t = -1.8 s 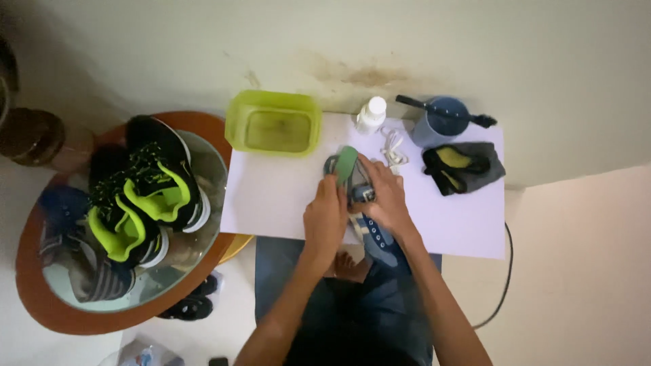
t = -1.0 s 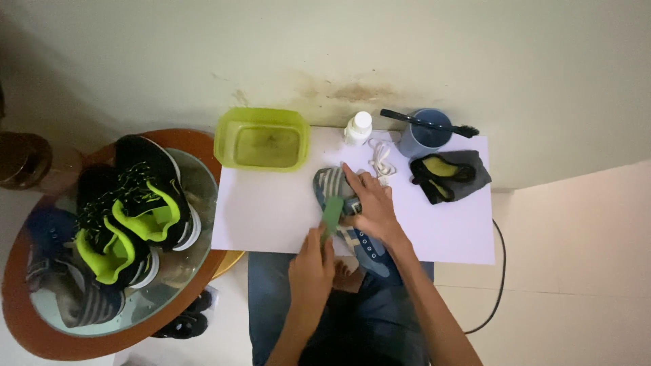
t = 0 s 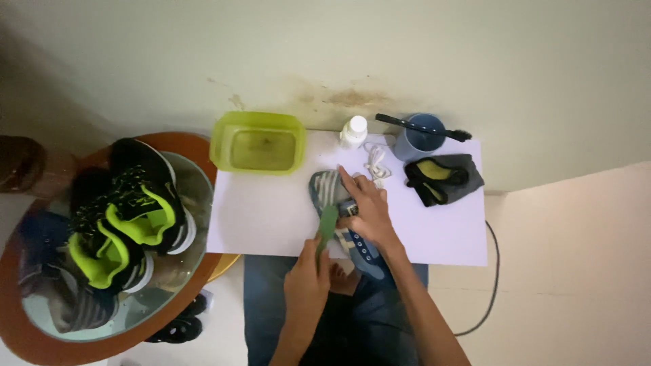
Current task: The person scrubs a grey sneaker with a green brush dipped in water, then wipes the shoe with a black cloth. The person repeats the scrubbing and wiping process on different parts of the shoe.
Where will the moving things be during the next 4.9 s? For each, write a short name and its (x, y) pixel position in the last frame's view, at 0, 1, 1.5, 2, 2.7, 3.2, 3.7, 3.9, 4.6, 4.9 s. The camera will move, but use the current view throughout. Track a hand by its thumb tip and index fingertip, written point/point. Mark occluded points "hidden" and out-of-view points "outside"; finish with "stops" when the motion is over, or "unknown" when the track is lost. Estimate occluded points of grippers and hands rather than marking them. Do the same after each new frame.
green scrub brush: (325, 229) (318, 202) (317, 189) (323, 168) (327, 178) (325, 180) (326, 204) (330, 180) (319, 207) (317, 198)
left hand: (326, 254)/(323, 241) (316, 224)/(313, 214) (315, 208)/(312, 194) (321, 185)/(317, 177) (325, 193)/(321, 188) (324, 195)/(320, 190) (324, 219)/(323, 215) (326, 199)/(323, 191) (318, 228)/(312, 217) (311, 215)/(311, 211)

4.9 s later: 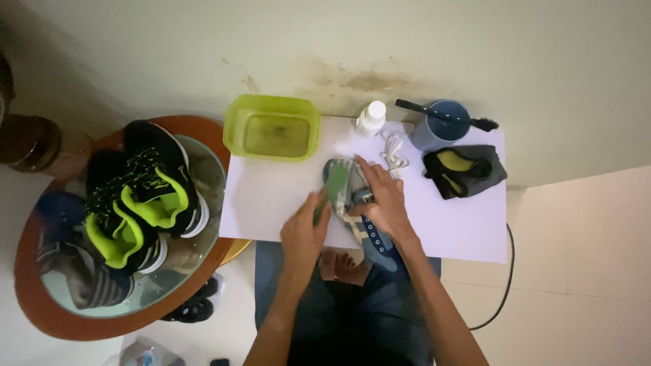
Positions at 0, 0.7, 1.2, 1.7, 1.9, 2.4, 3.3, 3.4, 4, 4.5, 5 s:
green scrub brush: (332, 187) (346, 183) (344, 162) (336, 170) (334, 169) (334, 156) (333, 192) (338, 168) (268, 135) (252, 137) (252, 137)
left hand: (325, 205)/(325, 200) (342, 203)/(340, 196) (342, 179)/(337, 178) (334, 186)/(328, 188) (335, 186)/(331, 190) (337, 172)/(330, 169) (332, 210)/(326, 206) (339, 186)/(331, 184) (258, 158)/(259, 139) (244, 160)/(228, 152) (237, 183)/(227, 170)
right hand: (348, 214)/(358, 158) (348, 214)/(358, 160) (348, 214)/(358, 159) (347, 213)/(358, 159) (348, 212)/(358, 159) (349, 211)/(358, 156) (348, 213)/(359, 158) (348, 212)/(359, 157) (349, 211)/(363, 152) (377, 188)/(380, 158) (439, 182)/(451, 155)

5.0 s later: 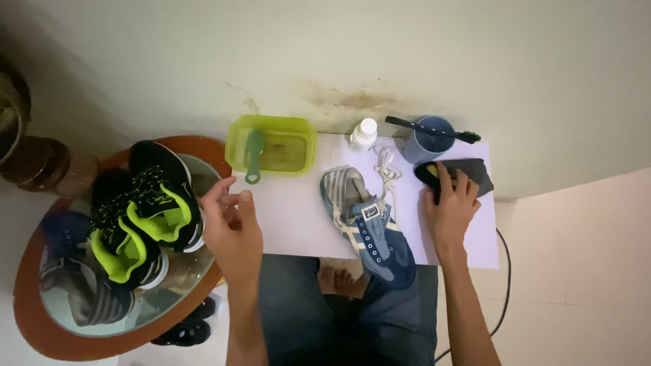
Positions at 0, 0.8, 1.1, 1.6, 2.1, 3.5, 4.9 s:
black cloth: (454, 178) (346, 203) (321, 209) (340, 233) (336, 180) (332, 230) (331, 207)
left hand: (241, 194)/(232, 183) (359, 215)/(345, 171) (329, 211)/(316, 193) (344, 242)/(339, 230) (332, 201)/(334, 171) (337, 236)/(336, 222) (329, 209)/(327, 205)
right hand: (430, 192)/(439, 167) (366, 206)/(358, 183) (347, 200)/(352, 163) (349, 190)/(355, 163) (348, 184)/(356, 178) (351, 177)/(357, 175) (358, 172)/(354, 181)

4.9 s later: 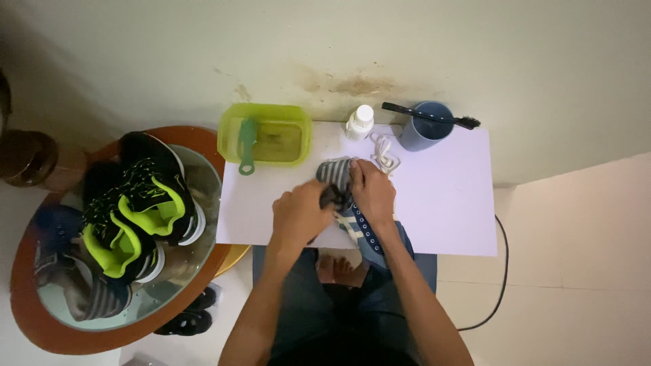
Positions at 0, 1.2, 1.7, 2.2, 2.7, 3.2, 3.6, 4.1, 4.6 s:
grey and blue sneaker: (362, 215) (359, 215) (352, 198) (362, 190) (378, 195) (400, 205) stops
black cloth: (329, 200) (293, 197) (279, 205) stops
left hand: (326, 203)/(324, 199) (315, 207)/(303, 176) (337, 213)/(316, 178) (345, 222)/(316, 187) (332, 222)/(318, 182) (345, 206)/(344, 187) (349, 210)/(344, 184) stops
right hand: (355, 163)/(351, 172) (362, 175)/(339, 179) (372, 174)/(372, 178) (346, 192)/(343, 191) (345, 192)/(330, 185) (352, 199)/(348, 186) (356, 209)/(350, 184) (353, 220)/(349, 179) (353, 219)/(350, 177)

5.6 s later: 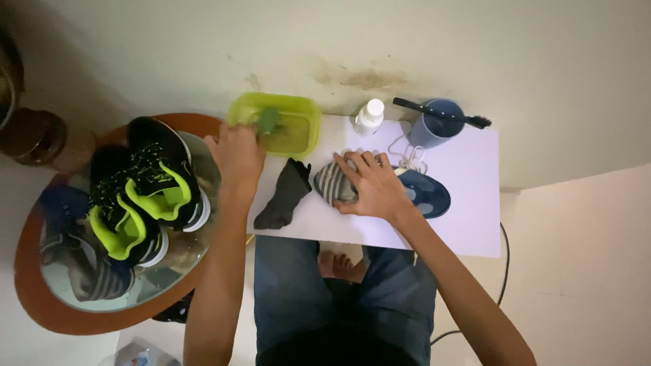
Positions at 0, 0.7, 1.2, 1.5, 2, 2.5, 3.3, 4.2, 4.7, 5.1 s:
green scrub brush: (260, 125) (298, 152) (329, 184) (335, 172) (338, 168) (337, 170) (331, 199) (322, 208) (322, 208) (323, 184)
left hand: (252, 137)/(252, 148) (297, 163)/(294, 152) (329, 198)/(324, 187) (334, 186)/(331, 178) (338, 182)/(332, 170) (337, 185)/(331, 172) (329, 215)/(326, 200) (321, 226)/(316, 206) (322, 225)/(316, 204) (322, 199)/(317, 177)
right hand: (336, 206)/(333, 157) (335, 203)/(337, 157) (333, 207)/(342, 162) (335, 204)/(345, 153) (341, 203)/(348, 158) (345, 193)/(345, 154) (350, 191)/(345, 156) (339, 205)/(346, 156) stops

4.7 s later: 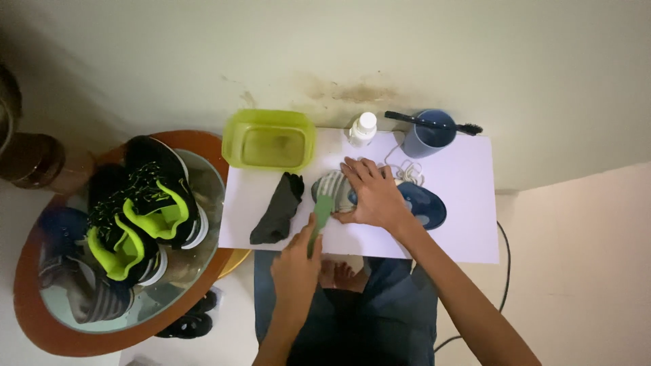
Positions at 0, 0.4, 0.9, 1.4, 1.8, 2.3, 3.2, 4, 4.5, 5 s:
green scrub brush: (319, 221) (319, 197) (310, 203) (316, 213) (333, 198) (336, 195) (338, 181) (323, 214) (316, 227) (275, 139)
left hand: (319, 238)/(313, 217) (319, 212)/(313, 190) (310, 218)/(304, 199) (318, 231)/(311, 209) (335, 214)/(326, 197) (338, 209)/(330, 197) (339, 193)/(331, 178) (326, 228)/(316, 213) (317, 241)/(313, 225) (255, 143)/(261, 136)
right hand: (338, 215)/(342, 168) (335, 216)/(342, 168) (337, 216)/(342, 168) (338, 217)/(342, 168) (348, 203)/(340, 165) (354, 198)/(339, 165) (337, 216)/(346, 170) (340, 214)/(343, 166) (336, 216)/(342, 167) (334, 217)/(342, 166)

